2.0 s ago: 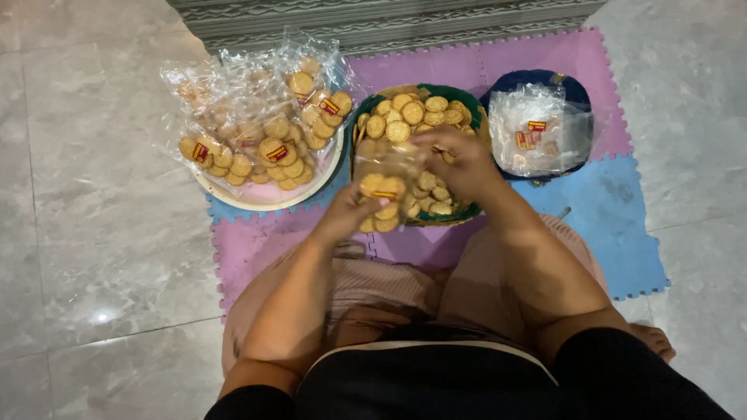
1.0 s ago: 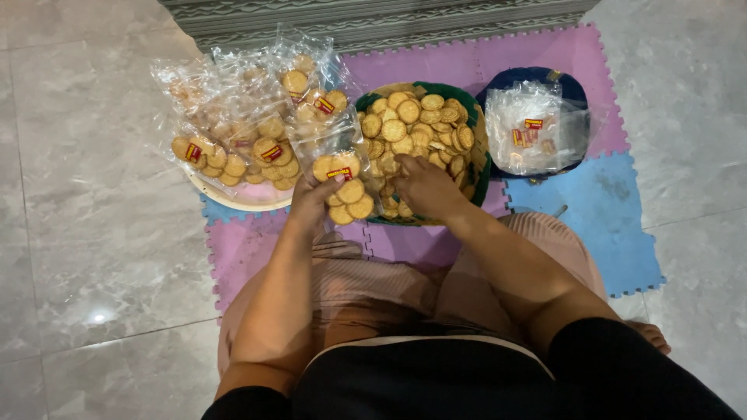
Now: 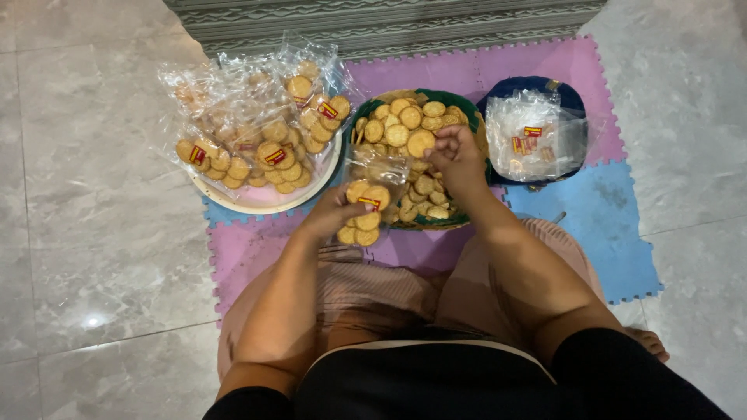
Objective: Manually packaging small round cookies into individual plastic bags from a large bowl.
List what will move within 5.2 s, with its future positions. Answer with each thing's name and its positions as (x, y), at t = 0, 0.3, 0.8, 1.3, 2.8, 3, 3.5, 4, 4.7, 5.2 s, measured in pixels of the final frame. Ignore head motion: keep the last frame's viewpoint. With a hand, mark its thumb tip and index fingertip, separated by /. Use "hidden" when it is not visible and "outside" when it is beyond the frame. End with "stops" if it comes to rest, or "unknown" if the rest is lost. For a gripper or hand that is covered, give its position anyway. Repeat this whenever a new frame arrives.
clear labeled bag filled with cookies: (370, 202) (375, 210) (379, 213) (383, 221) (398, 233) (398, 239) (391, 237) (390, 240) (395, 233) (394, 226)
round golden cookie: (421, 144) (410, 153) (411, 166) (401, 195) (398, 215) (401, 221) (387, 220) (381, 223) (384, 220) (385, 210)
left hand: (368, 211)/(365, 194) (377, 219)/(374, 199) (379, 224)/(380, 203) (381, 228)/(384, 208) (400, 226)/(397, 210) (404, 232)/(401, 217) (386, 217)/(375, 204) (369, 203)/(369, 208) (373, 207)/(372, 206) (367, 202)/(368, 206)
right hand: (428, 150)/(441, 133) (416, 159)/(427, 137) (415, 168)/(414, 152) (414, 194)/(409, 186) (411, 207)/(405, 191) (413, 216)/(409, 204) (389, 203)/(390, 190) (382, 213)/(382, 208) (375, 208)/(384, 199) (395, 175)/(392, 181)

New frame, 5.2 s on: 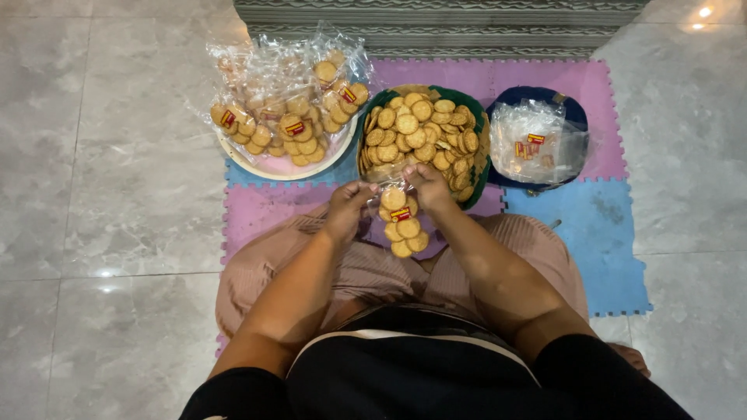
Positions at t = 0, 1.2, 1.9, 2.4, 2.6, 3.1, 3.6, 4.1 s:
left hand: (377, 185)/(377, 191) (367, 182)/(366, 189) (368, 180)/(366, 186) (362, 178)/(363, 185) (365, 180)/(366, 187) (371, 187)/(367, 190) (370, 184)/(367, 190) (377, 190)/(376, 190)
right hand: (407, 168)/(404, 174) (398, 173)/(402, 181) (402, 167)/(399, 177) (398, 168)/(400, 177) (404, 165)/(407, 176) (392, 184)/(394, 184) (400, 175)/(403, 179) (394, 187)/(396, 186)

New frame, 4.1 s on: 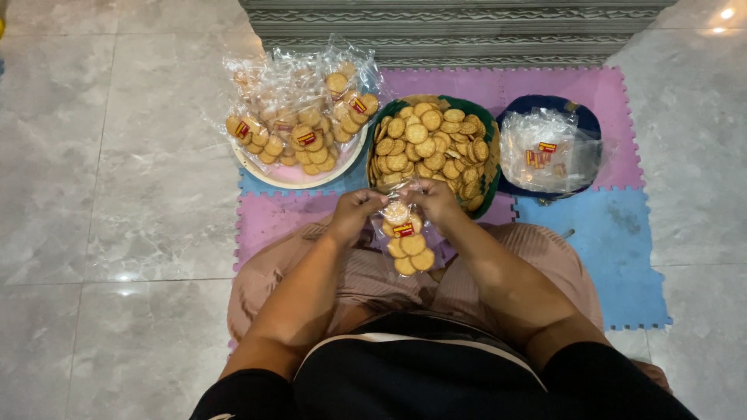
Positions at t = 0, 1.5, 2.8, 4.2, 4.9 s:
clear labeled bag filled with cookies: (404, 230) (406, 205) (296, 156) stops
round golden cookie: (397, 212) (405, 189) (293, 142) stops
clear plastic bag with red label: (547, 147) (547, 147) (559, 143) (491, 140) (379, 208)
left hand: (386, 198)/(385, 198) (386, 203)/(389, 197) (261, 165)/(251, 155) (406, 182)/(421, 169) (351, 174)/(398, 171)
right hand: (403, 195)/(405, 194) (426, 167)/(425, 173) (518, 161)/(553, 145) (510, 149)/(530, 163) (399, 233)/(404, 193)

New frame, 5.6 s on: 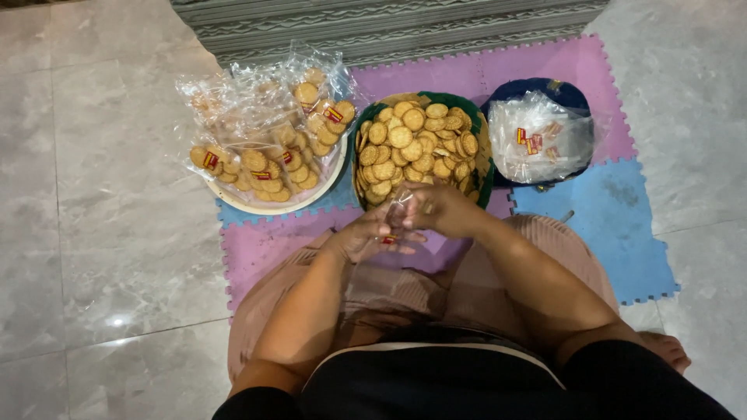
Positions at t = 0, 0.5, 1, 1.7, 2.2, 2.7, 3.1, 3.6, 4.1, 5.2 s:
clear plastic bag with red label: (391, 234) (412, 214) (375, 193) (361, 187) (375, 203) (390, 219) (395, 230) (398, 186) (397, 183) (374, 166)
round golden cookie: hidden hidden hidden hidden (446, 148) (426, 166) (406, 207) (402, 183) (401, 182) (376, 163)
left hand: (392, 228)/(414, 202) (395, 234)/(407, 200) (355, 175)/(375, 175) (334, 172)/(360, 170) (350, 180)/(380, 185) (370, 196)/(398, 204) (382, 205)/(405, 222) (321, 171)/(380, 176) (380, 205)/(378, 184) (359, 193)/(353, 172)
right hand: (408, 227)/(413, 219) (430, 201)/(436, 197) (434, 157)/(436, 143) (424, 198)/(421, 190) (448, 155)/(459, 148) (440, 176)/(439, 167) (433, 208)/(422, 202) (422, 185)/(412, 174) (419, 192)/(419, 177) (439, 190)/(442, 189)

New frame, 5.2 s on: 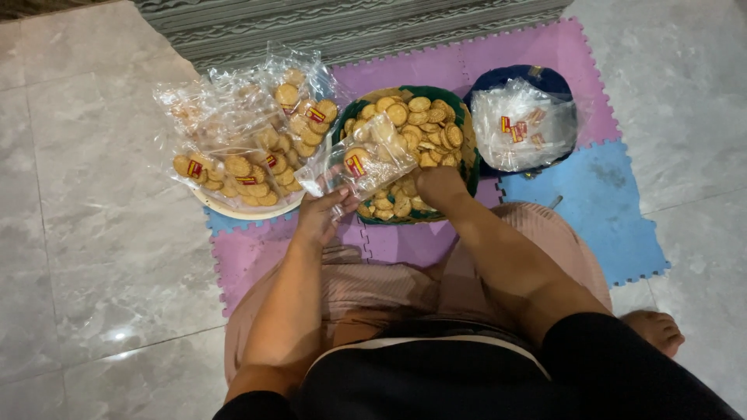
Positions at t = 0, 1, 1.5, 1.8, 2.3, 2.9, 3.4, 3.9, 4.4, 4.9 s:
clear plastic bag with red label: (356, 165) (360, 169) (363, 172) (365, 172) (365, 173) (365, 175) (367, 174) (372, 180) stops
round golden cookie: (357, 161) (359, 165) (363, 169) (363, 169) (365, 170) (365, 172) (365, 172) (371, 178) (363, 177) (365, 174)
round golden cookie: hidden (426, 136) (417, 148) (424, 143) (423, 147) (416, 162) (403, 166) (397, 180) (385, 185) (381, 189)
left hand: (343, 192)/(335, 172) (344, 194)/(336, 169) (349, 194)/(339, 170) (349, 194)/(338, 173) (350, 195)/(342, 171) (350, 195)/(340, 171) (350, 193)/(343, 172) (360, 194)/(349, 173) (360, 191)/(351, 177) (358, 189)/(353, 181)
right hand: (423, 184)/(427, 182) (434, 141)/(434, 133) (419, 151)/(429, 129) (428, 145)/(437, 129) (429, 149)/(435, 131) (421, 161)/(421, 141) (404, 170)/(406, 150) (395, 193)/(397, 162) (395, 189)/(393, 169) (398, 193)/(395, 175)

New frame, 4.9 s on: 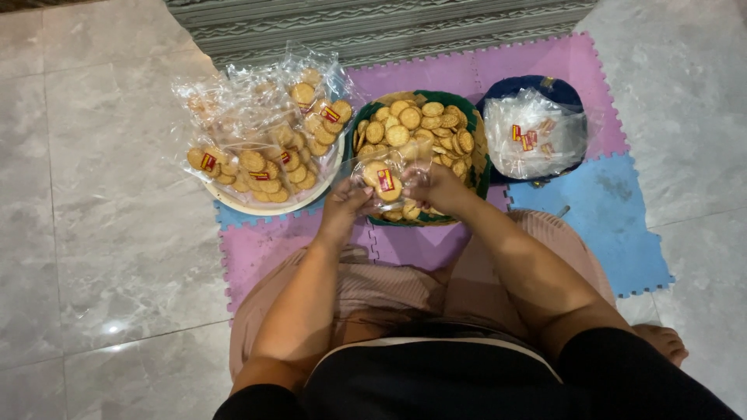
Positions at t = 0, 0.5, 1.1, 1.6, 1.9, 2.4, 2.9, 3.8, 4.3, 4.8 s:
clear plastic bag with red label: (386, 181) (403, 215) (399, 220) (407, 210) (405, 174) (375, 151) (376, 153) (365, 155) (371, 163) (376, 169)
round golden cookie: (375, 174) (386, 220) (385, 235) (385, 242) (371, 191) (338, 167) (337, 169) (327, 169) (332, 171) (337, 175)
round golden cookie: (390, 189) (405, 228) (403, 238) (402, 247) (380, 207) (349, 183) (348, 186) (337, 186) (338, 190) (342, 193)
round golden cookie: hidden hidden hidden hidden hidden hidden hidden (436, 168) (443, 153) (440, 142)
left hand: (367, 189)/(362, 180) (377, 206)/(391, 197) (401, 233)/(397, 227) (403, 243)/(404, 232) (377, 194)/(371, 169) (340, 172)/(338, 163) (338, 172)/(339, 167) (330, 172)/(330, 166) (334, 176)/(332, 172) (340, 177)/(338, 174)
right hand: (407, 194)/(405, 176) (423, 217)/(417, 212) (405, 205)/(406, 194) (413, 187)/(417, 179) (431, 158)/(434, 156) (440, 138)/(445, 144) (422, 190)/(430, 181) (442, 171)/(447, 166) (450, 153)/(454, 145) (441, 149)/(455, 130)

